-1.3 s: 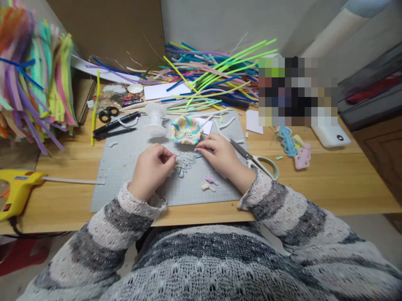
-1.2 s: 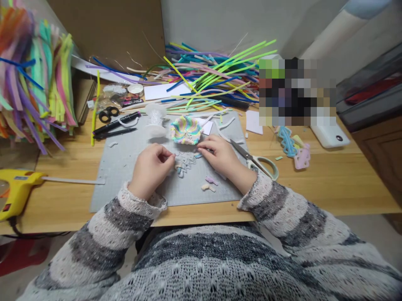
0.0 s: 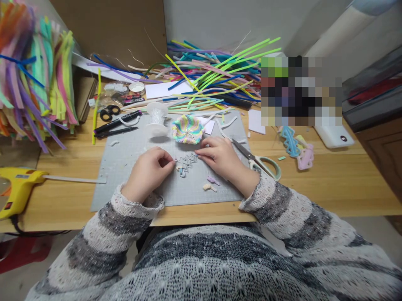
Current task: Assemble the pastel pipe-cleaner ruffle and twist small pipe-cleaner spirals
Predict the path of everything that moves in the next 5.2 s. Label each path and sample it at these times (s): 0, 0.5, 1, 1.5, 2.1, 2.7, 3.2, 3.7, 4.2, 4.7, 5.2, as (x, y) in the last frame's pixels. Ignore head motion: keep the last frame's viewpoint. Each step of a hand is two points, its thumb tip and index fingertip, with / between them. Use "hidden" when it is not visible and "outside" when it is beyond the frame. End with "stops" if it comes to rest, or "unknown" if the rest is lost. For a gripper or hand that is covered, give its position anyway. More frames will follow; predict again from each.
left hand: (173, 162)/(172, 165) (171, 160)/(171, 164) (173, 166)/(172, 157) (172, 165)/(175, 165) (172, 165)/(170, 168) (173, 165)/(171, 167) (175, 163)/(175, 166) (172, 165)/(171, 168) (171, 165)/(169, 168) (170, 158)/(170, 156) (183, 162)/(185, 156)

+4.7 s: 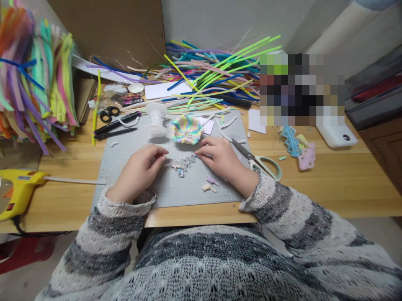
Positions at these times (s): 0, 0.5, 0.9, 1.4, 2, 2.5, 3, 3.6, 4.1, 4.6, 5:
purple pipe-cleaner spiral: (212, 181) (212, 181) (212, 181) (203, 172) (199, 166) (197, 165) (197, 163) (197, 166) (198, 166) (202, 164) (207, 160)
cluster of thin silvery spirals: (183, 164) (185, 158) (187, 155) (184, 153) stops
left hand: (169, 159)/(169, 157) (182, 163)/(184, 157) (184, 166)/(186, 165) (194, 163)/(197, 163) (199, 168)/(198, 166) (192, 167)/(195, 166) (194, 166)/(193, 162) (195, 166)/(195, 168) (196, 167)/(193, 169) (196, 169)/(193, 172) (196, 172)/(195, 175)
right hand: (198, 155)/(195, 156) (198, 153)/(195, 151) (211, 168)/(212, 166) (204, 174)/(206, 174) (206, 165)/(204, 167) (202, 169)/(200, 166) (203, 167)/(203, 169) (202, 168)/(203, 171) (202, 168)/(203, 171) (210, 157)/(210, 160) (217, 147)/(218, 149)

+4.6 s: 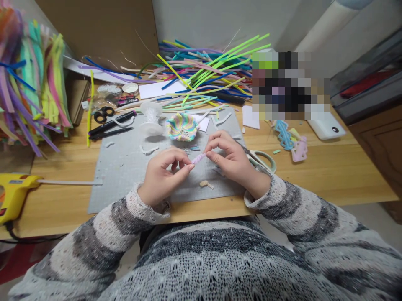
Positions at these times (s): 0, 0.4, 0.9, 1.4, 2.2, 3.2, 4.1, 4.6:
light blue pipe-cleaner spiral: hidden (218, 164) (218, 164) (216, 163) (214, 161) (198, 166) (198, 161) (196, 162)
left hand: (193, 165)/(190, 167) (192, 167)/(192, 170) (188, 166)/(189, 168) (190, 175)/(189, 165) (182, 160)/(185, 160) (198, 165)/(196, 176) (194, 166)/(196, 163) (191, 166)/(192, 168)
right hand: (206, 153)/(206, 155) (212, 142)/(213, 145) (210, 146)/(210, 149) (206, 154)/(203, 154) (213, 158)/(215, 161) (200, 165)/(199, 168) (201, 158)/(202, 162) (200, 160)/(202, 163)

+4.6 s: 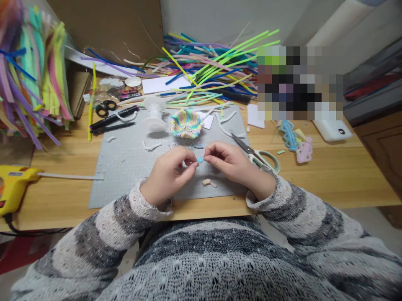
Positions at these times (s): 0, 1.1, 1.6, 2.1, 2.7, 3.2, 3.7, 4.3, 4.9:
left hand: (195, 164)/(196, 165) (192, 162)/(193, 164) (193, 169)/(194, 172) (193, 166)/(194, 169) (193, 169)/(194, 173) (194, 172)/(195, 175) (192, 171)/(192, 174) (189, 171)/(189, 172) (189, 170)/(189, 173)
right hand: (204, 158)/(206, 160) (214, 146)/(213, 148) (215, 152)/(215, 154) (213, 161)/(214, 162) (212, 155)/(214, 157) (211, 155)/(212, 156) (212, 150)/(210, 149) (207, 155)/(206, 156) (207, 153)/(206, 156)

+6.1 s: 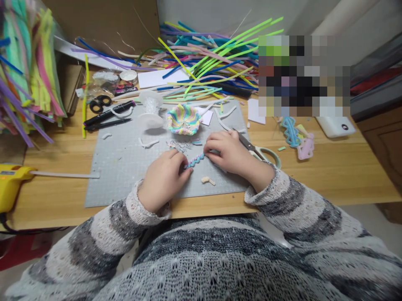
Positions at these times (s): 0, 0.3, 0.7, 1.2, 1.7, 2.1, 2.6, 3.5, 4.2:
left hand: (191, 170)/(185, 167) (185, 170)/(184, 168) (183, 166)/(183, 168) (182, 164)/(186, 162) (191, 172)/(187, 175) (187, 174)/(185, 178) (180, 161)/(180, 158) (187, 168)/(187, 168) (189, 165)/(187, 158)
right hand: (206, 153)/(206, 155) (206, 153)/(205, 155) (206, 153)/(205, 156) (206, 152)/(204, 155) (206, 151)/(204, 155) (206, 150)/(206, 156) (206, 155)/(204, 154) (206, 154)/(205, 157) (214, 150)/(215, 151)

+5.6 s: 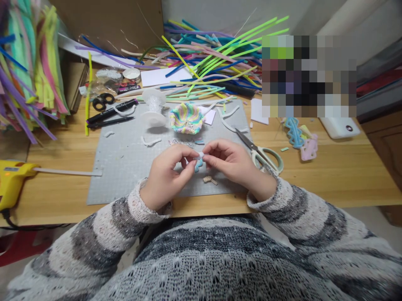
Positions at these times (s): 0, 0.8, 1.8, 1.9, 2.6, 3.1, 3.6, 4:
white pipe-cleaner spiral: (201, 156) (198, 156) (202, 148) (201, 148) (195, 151) (192, 153) stops
left hand: (195, 162)/(198, 159) (194, 158)/(191, 160) (186, 154)/(186, 157) (186, 154)/(185, 157) (182, 160)/(180, 163) stops
right hand: (202, 159)/(203, 157) (204, 157)/(204, 160) (217, 138)/(217, 139) (216, 139)/(215, 140) (208, 147)/(204, 145) (205, 152)/(203, 150) (205, 152)/(205, 153) (207, 152)/(201, 148)

